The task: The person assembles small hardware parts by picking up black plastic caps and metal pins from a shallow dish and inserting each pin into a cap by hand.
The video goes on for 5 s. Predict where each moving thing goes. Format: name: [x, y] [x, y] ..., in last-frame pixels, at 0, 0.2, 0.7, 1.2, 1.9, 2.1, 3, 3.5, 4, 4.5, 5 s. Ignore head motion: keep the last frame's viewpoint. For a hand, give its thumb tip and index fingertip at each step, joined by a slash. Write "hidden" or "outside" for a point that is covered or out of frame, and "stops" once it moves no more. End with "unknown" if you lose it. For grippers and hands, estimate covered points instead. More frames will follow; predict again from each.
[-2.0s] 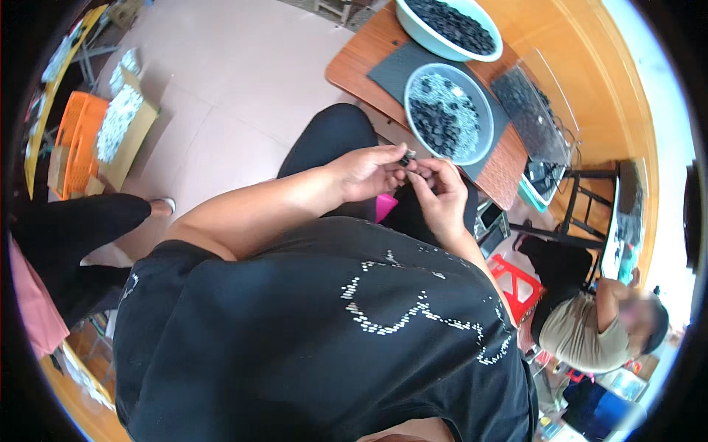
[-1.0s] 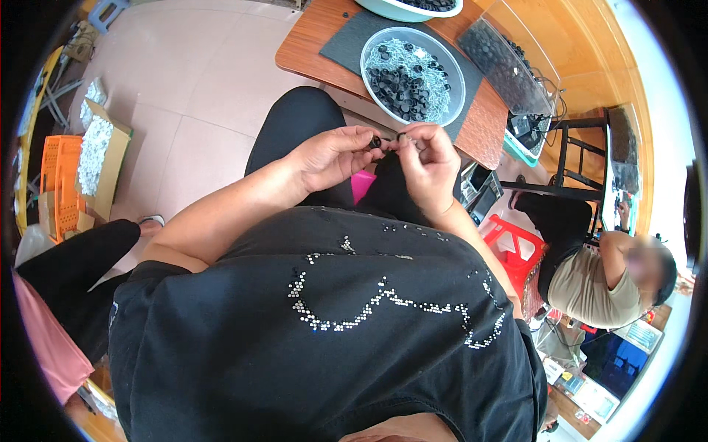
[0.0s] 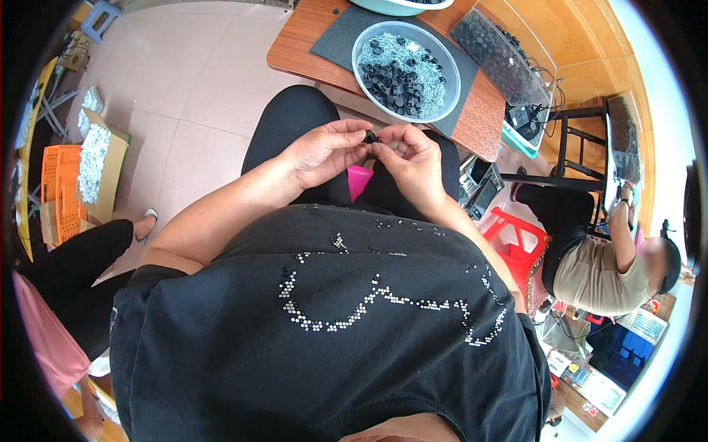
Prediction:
black plastic cap: [370, 137] [370, 136] [369, 134] [371, 137] [372, 146] [371, 148] [374, 143] [377, 147] [377, 149] hidden hidden
left hand: [361, 128]/[372, 123] [362, 129]/[372, 123] [360, 127]/[370, 121] [362, 127]/[372, 125] [366, 134]/[376, 130] [367, 137]/[377, 132] [364, 132]/[371, 137] [369, 140]/[374, 146] [367, 140]/[376, 146] [358, 133]/[369, 131] [351, 137]/[361, 133]
right hand: [379, 144]/[383, 135] [380, 144]/[385, 133] [381, 143]/[386, 134] [377, 145]/[382, 136] [374, 154]/[371, 138] [372, 155]/[372, 144] [376, 151]/[380, 136] [376, 154]/[382, 145] [378, 155]/[384, 146] [483, 80]/[483, 78] [418, 95]/[421, 85]

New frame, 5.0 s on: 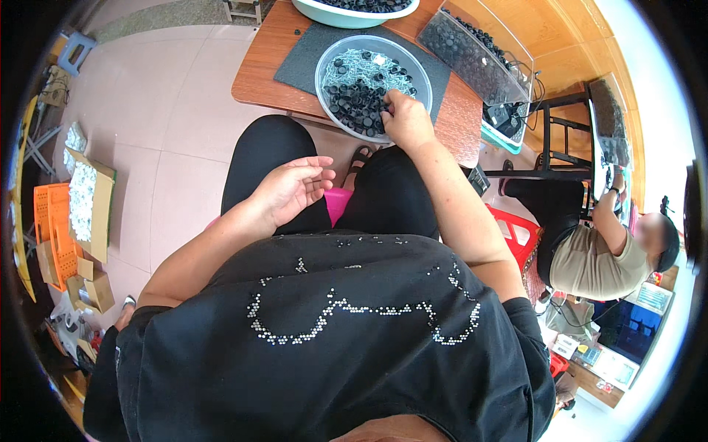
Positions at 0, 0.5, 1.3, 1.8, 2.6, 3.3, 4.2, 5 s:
right hand: [389, 110]/[392, 99] [384, 116]/[386, 108] [377, 108]/[377, 105] [338, 163]/[340, 158] [409, 91]/[411, 93] [408, 95]/[408, 91] [397, 101]/[399, 100] [395, 103]/[395, 102]

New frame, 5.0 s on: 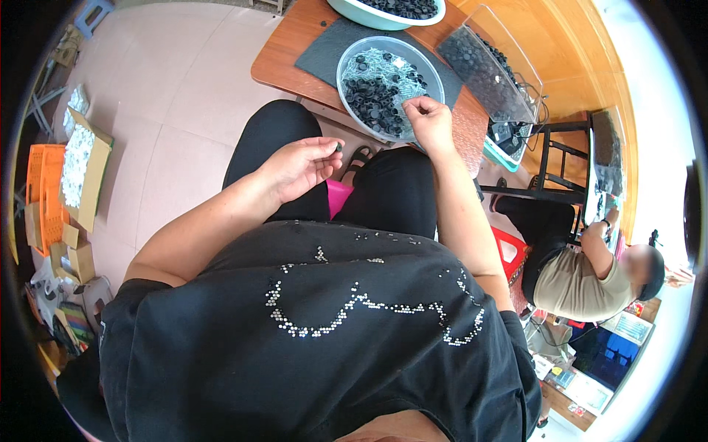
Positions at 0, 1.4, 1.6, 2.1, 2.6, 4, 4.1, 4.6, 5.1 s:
left hand: [334, 140]/[342, 142] [341, 142]/[348, 142] [341, 144]/[348, 143] [343, 150]/[350, 150] [342, 144]/[353, 152] [340, 137]/[354, 141] [342, 139]/[355, 142] [339, 137]/[351, 137] [337, 134]/[349, 134]
right hand: [407, 105]/[407, 105] [363, 150]/[362, 144] [363, 152]/[361, 147] [354, 158]/[354, 155] [362, 145]/[366, 134] [358, 149]/[357, 136] [358, 152]/[356, 139] [364, 153]/[366, 142] [356, 158]/[364, 149]

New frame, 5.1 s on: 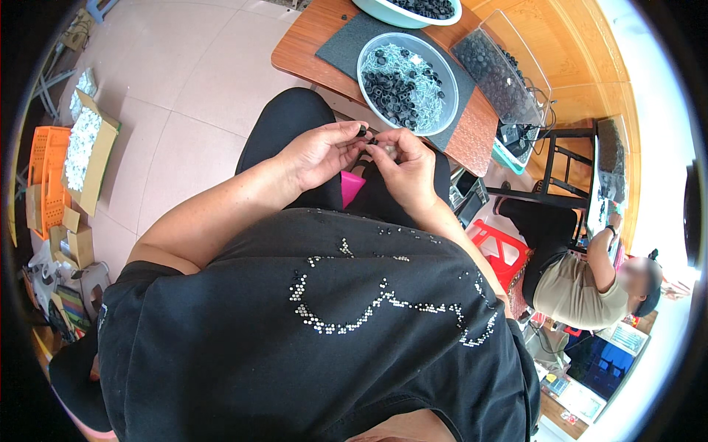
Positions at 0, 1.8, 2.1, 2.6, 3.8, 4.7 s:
black plastic cap: [362, 131] [370, 145] [371, 152] [372, 162] [372, 149] [375, 148]
left hand: [357, 121]/[367, 123] [367, 128]/[375, 135] [369, 135]/[375, 140] [373, 146]/[381, 150] [370, 138]/[386, 142] [371, 136]/[386, 140]
right hand: [374, 146]/[382, 139] [362, 154]/[372, 137] [368, 158]/[377, 144] [369, 170]/[380, 156] [371, 157]/[383, 146] [369, 158]/[379, 130]

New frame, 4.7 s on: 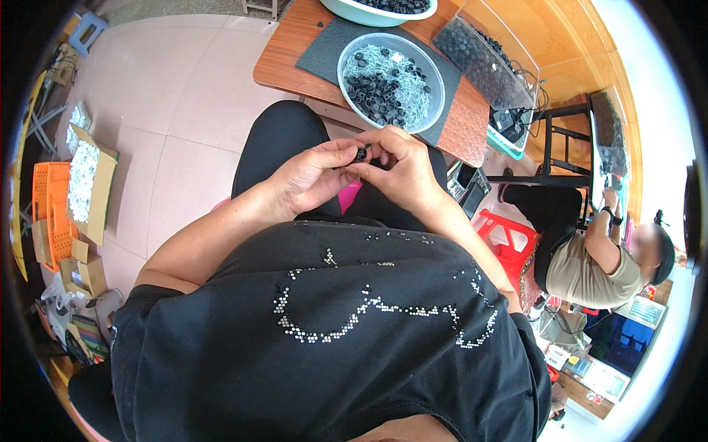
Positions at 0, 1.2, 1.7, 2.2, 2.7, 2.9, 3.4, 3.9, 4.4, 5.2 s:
left hand: [356, 142]/[372, 144] [339, 142]/[349, 144] [328, 149]/[335, 144] [329, 144]/[337, 143] [332, 142]/[340, 142] [334, 140]/[342, 140] [338, 137]/[346, 140] [338, 142]/[342, 141] [337, 137]/[340, 138] [334, 129]/[337, 131]
right hand: [358, 164]/[364, 135] [353, 162]/[368, 157] [439, 77]/[437, 83] [382, 104]/[385, 97] [403, 102]/[403, 97] [409, 99]/[407, 92] [398, 100]/[396, 95] [413, 88]/[415, 86] [414, 93]/[416, 92] [406, 98]/[405, 97]

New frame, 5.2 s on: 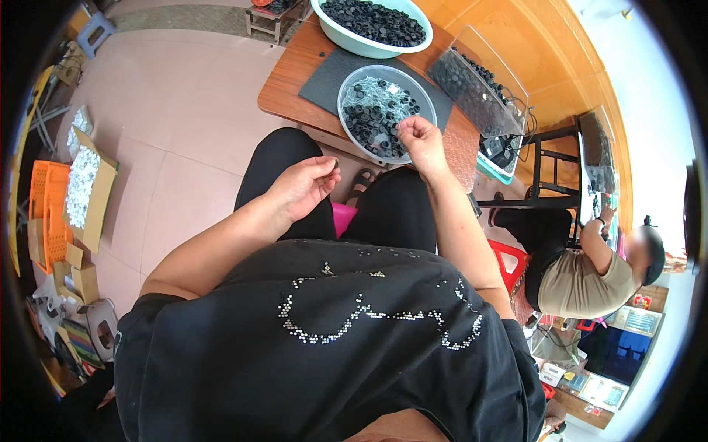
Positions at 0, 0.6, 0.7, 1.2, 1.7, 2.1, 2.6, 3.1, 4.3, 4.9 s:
black plastic cap: [336, 164] [351, 166] [352, 169] [355, 175] [358, 182] [363, 178] [366, 181] [360, 180] hidden [349, 176]
left hand: [334, 157]/[337, 158] [345, 159]/[351, 158] [347, 162]/[352, 161] [349, 167]/[353, 167] [354, 174]/[361, 175] [355, 174]/[367, 174] [357, 174]/[368, 173] [356, 172]/[365, 176] [340, 172]/[350, 170] [345, 166]/[352, 167]
right hand: [402, 128]/[400, 127] [365, 169]/[365, 165] [364, 171]/[365, 166] [359, 180]/[363, 177] [367, 178]/[371, 180] [367, 169]/[371, 175] [375, 170]/[381, 174] [367, 177]/[374, 180] [407, 123]/[409, 118] [357, 174]/[356, 170]

